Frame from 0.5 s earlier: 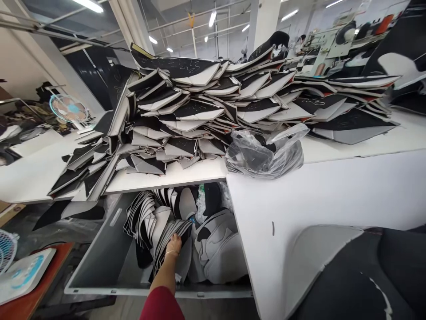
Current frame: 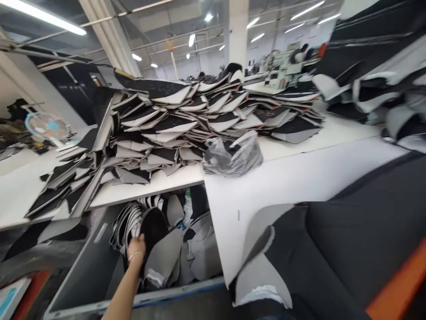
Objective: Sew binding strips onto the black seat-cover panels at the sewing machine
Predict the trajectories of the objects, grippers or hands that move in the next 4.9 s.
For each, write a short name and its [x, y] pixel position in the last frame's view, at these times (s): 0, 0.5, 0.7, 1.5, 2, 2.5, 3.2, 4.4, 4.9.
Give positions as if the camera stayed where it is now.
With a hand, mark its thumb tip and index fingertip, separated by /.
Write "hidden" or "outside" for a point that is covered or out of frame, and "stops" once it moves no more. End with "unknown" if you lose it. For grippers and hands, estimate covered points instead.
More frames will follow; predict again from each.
black seat cover with orange stripe: [359, 249] [389, 279] outside outside outside outside outside outside outside
curved grey and black side panel: [158, 249] [359, 201] outside outside outside outside outside outside outside
left hand: [142, 233]/[141, 238] [401, 269]/[386, 266] outside unknown

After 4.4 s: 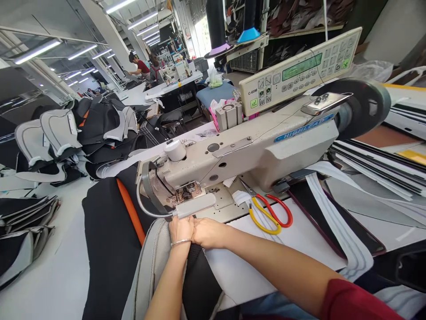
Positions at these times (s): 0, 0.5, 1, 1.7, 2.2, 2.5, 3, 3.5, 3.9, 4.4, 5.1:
black seat cover with orange stripe: [130, 242] [129, 239] [129, 232] [128, 223] [127, 222] [124, 224] [119, 229] [124, 235] [128, 232] stops
curved grey and black side panel: [154, 265] [154, 262] [152, 259] [156, 252] [161, 237] [160, 240] [154, 252] [162, 275] [170, 275] stops
short white binding strip: hidden hidden hidden hidden hidden hidden [215, 218] [175, 253] [191, 244] [194, 246] [194, 243]
left hand: [188, 215]/[189, 217] [189, 216]/[188, 216] [186, 228]/[191, 220] [187, 224]/[192, 220] [186, 225]/[192, 221] [186, 225]/[192, 221] [192, 236]/[196, 223] [178, 240]/[185, 225] [186, 230]/[193, 220] [189, 230]/[194, 218] [189, 227]/[194, 216]
right hand: [196, 237]/[198, 241] [195, 240]/[195, 241] [194, 257]/[195, 259] [199, 244]/[200, 241] unknown

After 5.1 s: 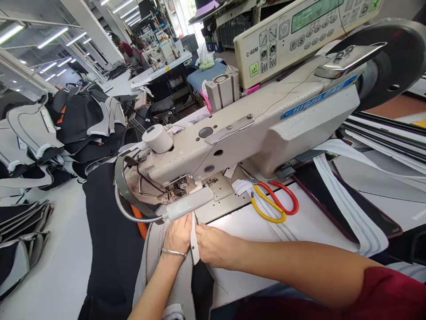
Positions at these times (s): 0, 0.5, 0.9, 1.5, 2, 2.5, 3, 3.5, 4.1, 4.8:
black seat cover with orange stripe: [123, 236] [122, 234] [120, 228] [112, 232] [114, 239] [125, 235] [126, 232] [122, 228] [117, 218] [117, 218]
curved grey and black side panel: [173, 274] [172, 271] [171, 259] [163, 248] [170, 247] [171, 242] [172, 240] [162, 243] [158, 237] [156, 230]
short white binding strip: [194, 238] [194, 238] [192, 223] [194, 219] [194, 220] [195, 223] [195, 224] [193, 222] hidden hidden
left hand: [188, 223]/[193, 211] [188, 221]/[193, 212] [185, 214]/[188, 215] [162, 289]/[183, 263] [190, 282]/[203, 276] [198, 247]/[203, 240] [198, 245]/[203, 240] [194, 230]/[196, 230] [189, 221]/[193, 221] [189, 230]/[195, 218]
right hand: [197, 250]/[197, 248] [199, 251]/[199, 250] [195, 237]/[193, 236] [206, 250]/[206, 245] [211, 284]/[218, 284] [209, 278]/[213, 278] [208, 280]/[211, 280] [204, 261]/[208, 262] [197, 237]/[199, 238] [198, 226]/[199, 229]

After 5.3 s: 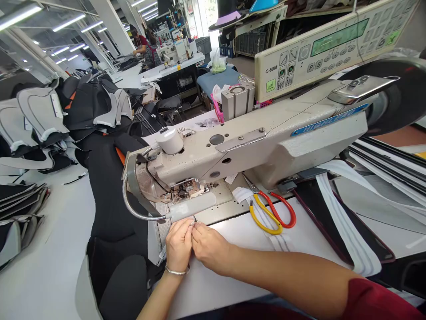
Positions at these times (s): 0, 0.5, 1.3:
black seat cover with orange stripe: [118, 213] [118, 205] [117, 201]
curved grey and black side panel: [157, 236] [153, 221] hidden
left hand: [189, 223]/[194, 219] [183, 212]/[189, 211] [179, 215]/[187, 214]
right hand: [193, 246]/[188, 233] [189, 225]/[188, 223] [190, 230]/[185, 224]

